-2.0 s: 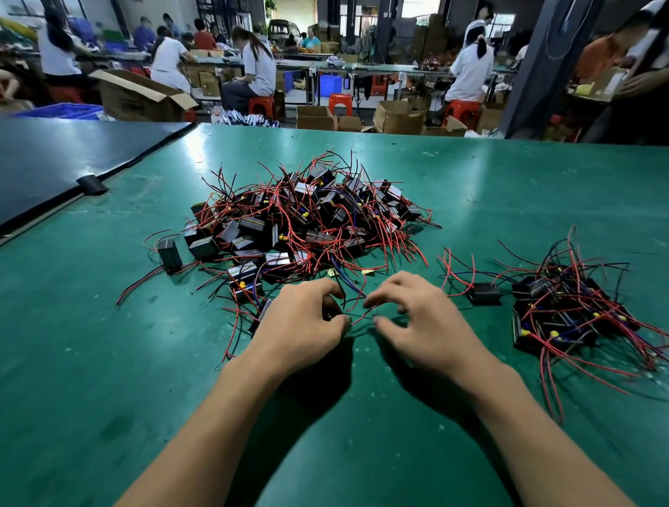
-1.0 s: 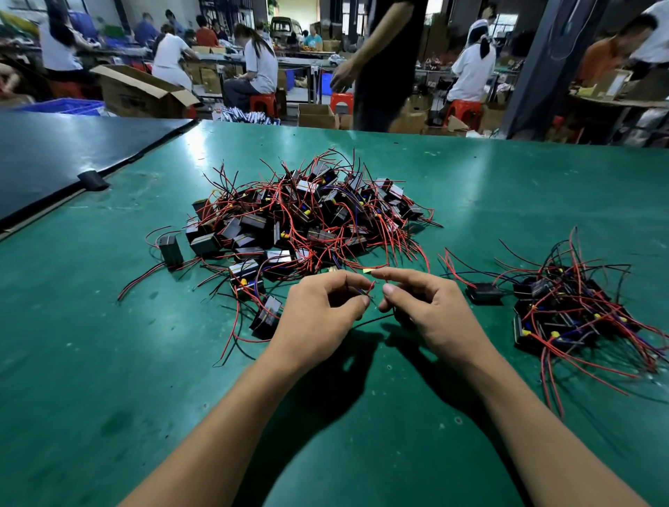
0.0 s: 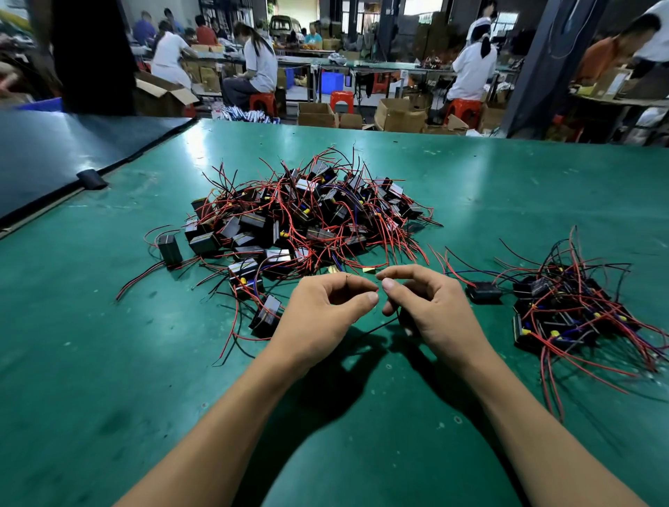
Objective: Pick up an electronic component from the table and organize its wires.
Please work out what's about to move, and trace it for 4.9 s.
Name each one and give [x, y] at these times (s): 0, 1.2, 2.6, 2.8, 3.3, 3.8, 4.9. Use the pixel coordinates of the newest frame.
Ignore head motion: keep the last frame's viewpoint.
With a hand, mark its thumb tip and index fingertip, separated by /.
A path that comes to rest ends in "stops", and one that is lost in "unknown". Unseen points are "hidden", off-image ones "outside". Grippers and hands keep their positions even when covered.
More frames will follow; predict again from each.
left hand: [375, 295]/[377, 292] [362, 284]/[367, 279] [368, 285]/[369, 286] [370, 292]/[370, 295] [371, 301]/[369, 295] [372, 307]/[371, 302] [369, 307]/[369, 307]
right hand: [384, 281]/[379, 276] [370, 298]/[373, 302] [374, 285]/[375, 285] [372, 287]/[378, 296] [373, 288]/[377, 298] [375, 292]/[383, 310] [373, 299]/[378, 306]

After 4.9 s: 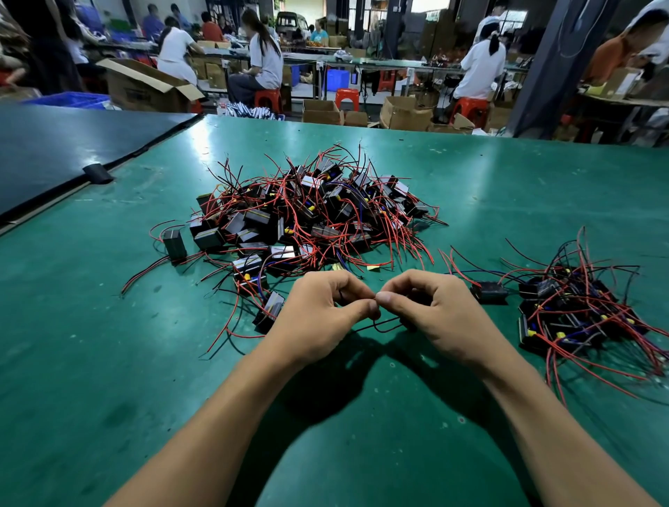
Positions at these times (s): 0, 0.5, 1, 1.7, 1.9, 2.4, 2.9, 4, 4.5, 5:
left hand: [374, 304]/[374, 304] [372, 300]/[372, 297] [372, 294]/[369, 294] [372, 294]/[370, 293] [370, 295]/[369, 293] [371, 299]/[371, 298] [373, 302]/[374, 298] [349, 281]/[332, 276] [344, 280]/[331, 283] [352, 273]/[361, 284]
right hand: [378, 296]/[383, 303] [378, 287]/[384, 306] [377, 293]/[376, 285] [378, 288]/[374, 289] [377, 287]/[377, 293] [377, 292]/[379, 305] [378, 293]/[380, 299] [380, 295]/[362, 292] [390, 281]/[379, 277] [383, 280]/[367, 272]

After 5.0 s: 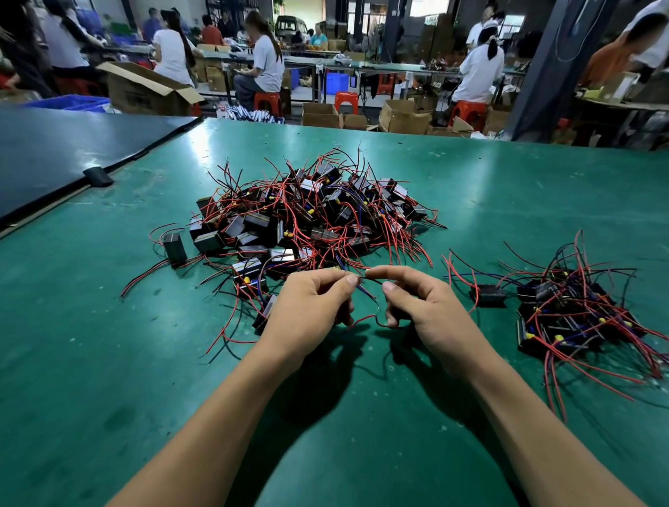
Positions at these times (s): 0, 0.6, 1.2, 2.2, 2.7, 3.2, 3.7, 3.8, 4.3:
black module with red and black wires: [408, 332] [411, 334] hidden hidden [398, 323] [395, 320] hidden hidden hidden
left hand: [351, 276]/[360, 287] [363, 291]/[361, 292] [360, 290]/[353, 292] [363, 295]/[349, 293] [364, 289]/[366, 288] [367, 281]/[371, 283] [366, 289]/[372, 285] [369, 293]/[372, 288] [372, 299]/[374, 297]
right hand: [381, 284]/[366, 275] [382, 287]/[372, 287] [379, 291]/[370, 288] [376, 282]/[377, 296] [374, 284]/[373, 300] [373, 284]/[372, 301] [371, 284]/[375, 291] [372, 284]/[376, 295] [378, 284]/[385, 306]

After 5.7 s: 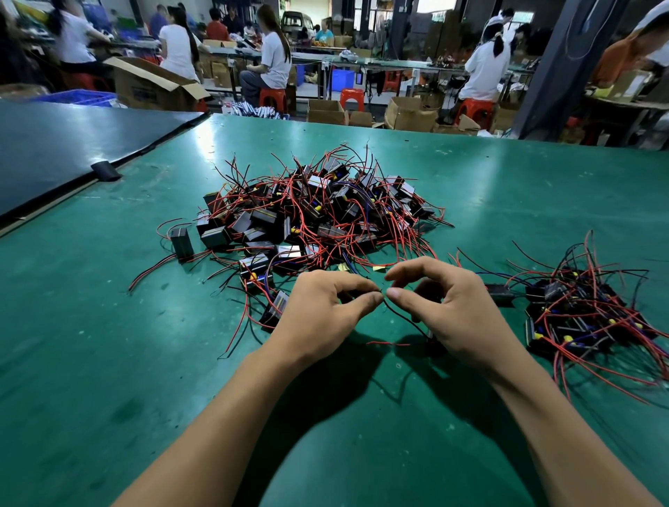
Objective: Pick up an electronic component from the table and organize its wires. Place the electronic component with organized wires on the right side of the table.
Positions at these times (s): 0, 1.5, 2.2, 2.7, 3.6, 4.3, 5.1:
black module with yellow part and wires: hidden hidden [380, 309] [398, 291] [472, 271] [489, 276] [491, 274]
black module with red and black wires: [435, 346] [426, 352] [438, 334] [447, 325] [518, 325] [527, 333] [515, 323]
plain black box with red wires: [500, 296] [500, 296] [500, 296] [500, 296] [511, 293] [516, 296] [516, 297]
left hand: [380, 295]/[382, 293] [384, 308]/[388, 308] [333, 274]/[335, 267] [327, 276]/[335, 269] [326, 273]/[333, 266] [333, 275]/[342, 270] [312, 304]/[319, 284]
right hand: [386, 294]/[385, 284] [385, 302]/[394, 317] [453, 264]/[451, 280] [346, 312]/[336, 301] [434, 289]/[444, 282] [448, 284]/[466, 283] [384, 303]/[388, 297]

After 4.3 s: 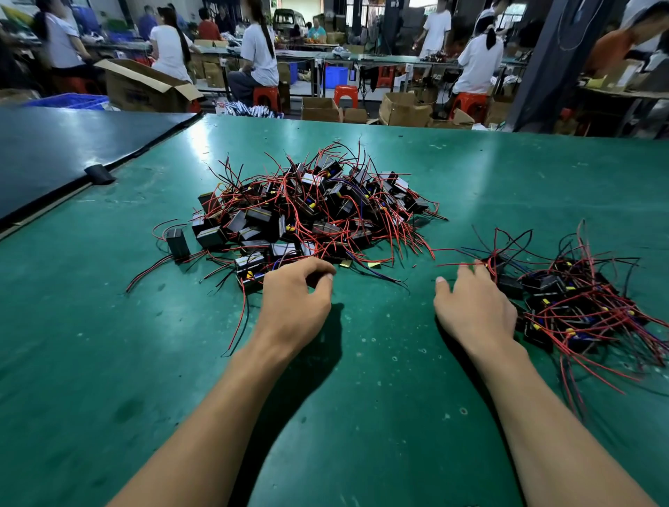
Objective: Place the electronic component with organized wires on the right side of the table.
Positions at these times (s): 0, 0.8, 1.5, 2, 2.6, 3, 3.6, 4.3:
black module with red and black wires: [521, 322] [509, 312] stops
black module with blue part and wires: hidden hidden [344, 309] [356, 301] [369, 301] [428, 254] [410, 263] [364, 314]
black module with red, black and blue wires: hidden [340, 258] [340, 258] [348, 269] [350, 275] [395, 247] [376, 252] [376, 278]
left hand: [329, 271]/[338, 266] [309, 301]/[315, 281] [283, 265]/[285, 248] [304, 281]/[310, 260] [297, 276]/[302, 257] [290, 269]/[296, 254] [340, 262]/[334, 241] [367, 284]/[374, 278]
right hand: [444, 277]/[462, 276] [381, 297]/[384, 292] [365, 310]/[358, 291] [345, 311]/[376, 309] [358, 308]/[358, 287] [427, 244]/[420, 249] [420, 254]/[394, 254] [366, 322]/[367, 307]

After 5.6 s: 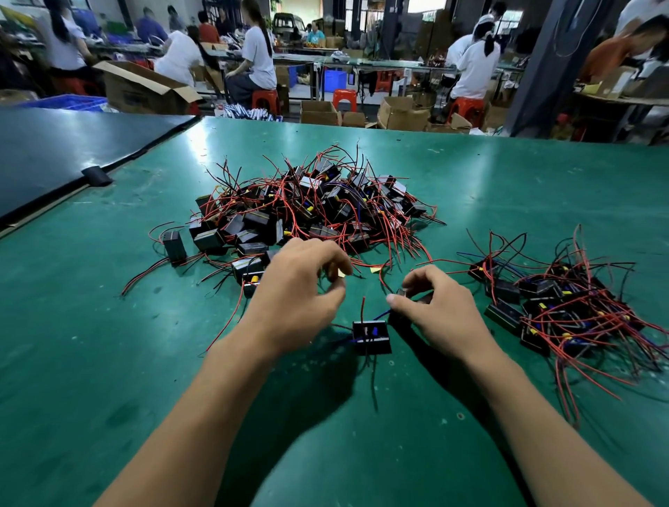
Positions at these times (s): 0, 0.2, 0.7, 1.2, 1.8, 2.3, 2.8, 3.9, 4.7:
black module with blue part and wires: [371, 337] [379, 347] [381, 345] [347, 328] [348, 330] [357, 328] [355, 312] [350, 326] [347, 317]
black module with red, black and blue wires: [401, 303] [408, 304] [451, 256] [409, 314] [412, 304] [414, 295] [410, 318] hidden hidden
left hand: [347, 283]/[344, 278] [359, 320]/[368, 306] [373, 338]/[379, 322] [342, 310]/[341, 311] [326, 292]/[345, 289] [342, 291]/[348, 283] [353, 274]/[359, 281] [353, 282]/[361, 281] [353, 278]/[359, 275]
right hand: [390, 295]/[402, 288] [416, 295]/[407, 274] [462, 255]/[469, 233] [421, 305]/[394, 297] [368, 312]/[363, 297] [376, 290]/[389, 289] [386, 276]/[391, 279] [378, 280]/[369, 274] [370, 289]/[363, 295]

